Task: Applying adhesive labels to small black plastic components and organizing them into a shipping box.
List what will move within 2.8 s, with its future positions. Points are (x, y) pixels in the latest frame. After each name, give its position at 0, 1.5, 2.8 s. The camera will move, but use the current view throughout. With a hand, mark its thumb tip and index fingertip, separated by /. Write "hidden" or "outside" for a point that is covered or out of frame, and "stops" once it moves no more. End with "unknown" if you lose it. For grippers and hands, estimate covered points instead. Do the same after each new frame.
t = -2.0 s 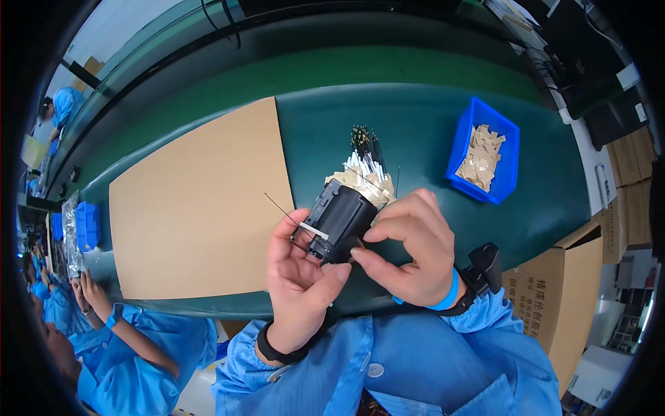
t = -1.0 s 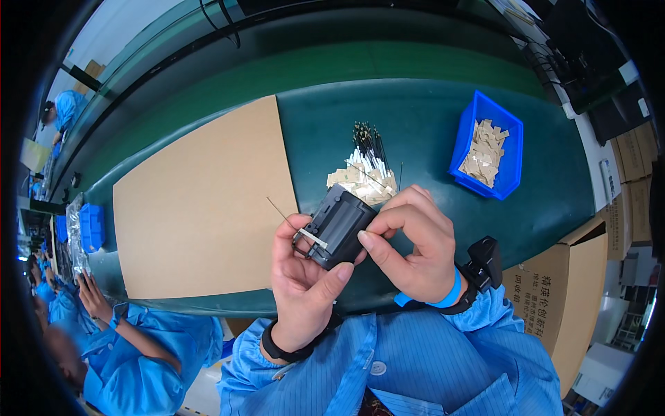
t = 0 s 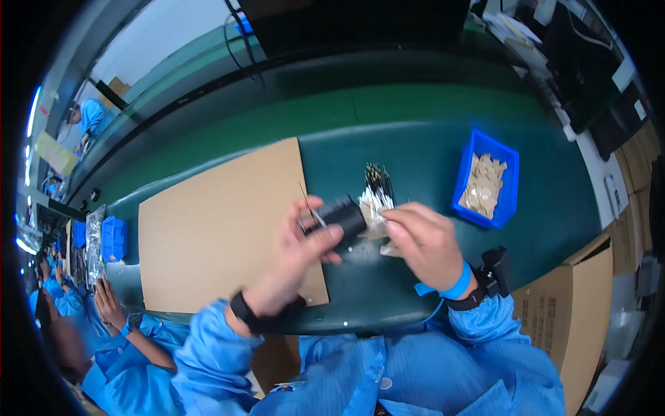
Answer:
black plastic component with wires: (337, 222) (236, 135) (236, 135)
flat brown cardboard sheet: (229, 231) (110, 272) hidden
left hand: (341, 230)/(322, 201) (132, 279)/(126, 265) unknown
right hand: (390, 227)/(390, 213) (402, 238)/(401, 233) (397, 226)/(397, 227)

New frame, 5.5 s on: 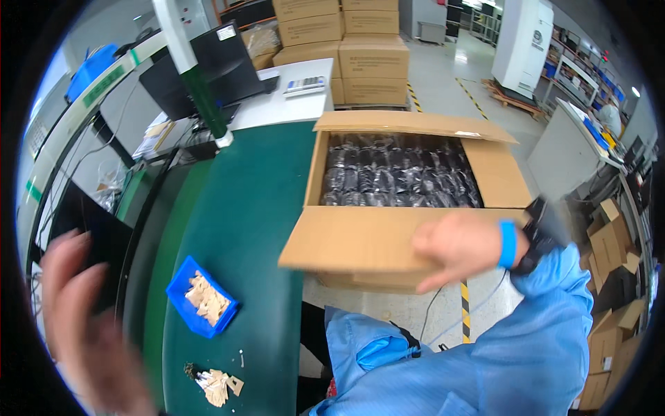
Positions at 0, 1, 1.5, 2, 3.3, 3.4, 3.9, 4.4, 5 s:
large cardboard shipping box: (405, 198) (435, 201) (423, 215) stops
cardboard tray of bagged black components: (400, 177) (400, 177) (424, 191) (422, 194) (428, 182) (426, 181) (426, 170) (436, 138) (439, 217)
left hand: (168, 257)/(176, 206) (386, 249)/(384, 212) (354, 152)/(334, 157) (355, 162)/(326, 162) (351, 152)/(333, 151) (352, 148)/(337, 144) (347, 133)/(346, 142) (311, 105)/(313, 115) (213, 302)/(244, 296)
right hand: (430, 276)/(440, 249) (521, 177)/(524, 180) (482, 193)/(494, 197) (491, 175)/(505, 179) (503, 167)/(503, 170) (504, 167)/(504, 168) (511, 163)/(511, 168) (529, 131)/(522, 134) (479, 67)/(464, 64)

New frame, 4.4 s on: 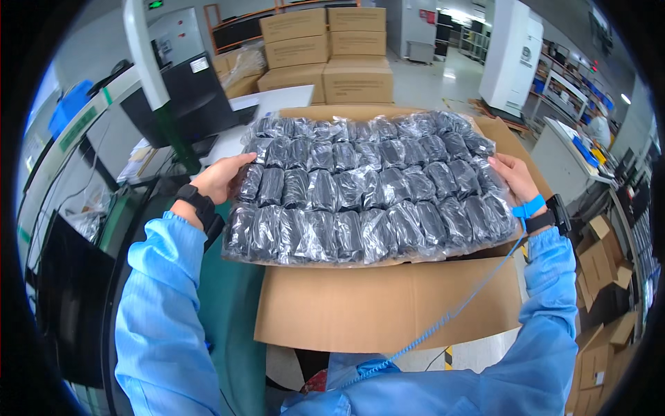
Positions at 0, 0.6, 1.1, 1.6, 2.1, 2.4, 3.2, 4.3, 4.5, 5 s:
cardboard tray of bagged black components: (369, 187) (334, 312) (365, 254) (390, 299) (349, 269) (347, 270) (563, 259) hidden hidden hidden
left hand: (251, 157)/(255, 166) (143, 360)/(170, 355) (185, 364)/(208, 358) outside outside (185, 405)/outside (517, 205)/(525, 165) outside (388, 394)/(398, 393) (413, 383)/(414, 390)
right hand: (489, 158)/(482, 161) (431, 93)/(416, 92) (363, 105)/(348, 102) (370, 159)/(347, 146) (394, 187)/(358, 175) (400, 189)/(358, 177) (436, 157)/(416, 163) (527, 203)/(526, 197) (511, 205)/(513, 205) (504, 202)/(507, 209)

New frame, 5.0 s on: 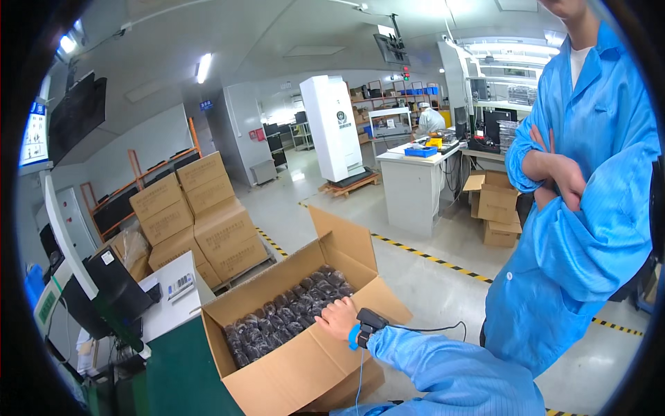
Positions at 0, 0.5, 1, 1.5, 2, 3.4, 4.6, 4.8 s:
left hand: outside outside outside outside outside outside (277, 382)/(248, 369) (272, 389)/(239, 379)

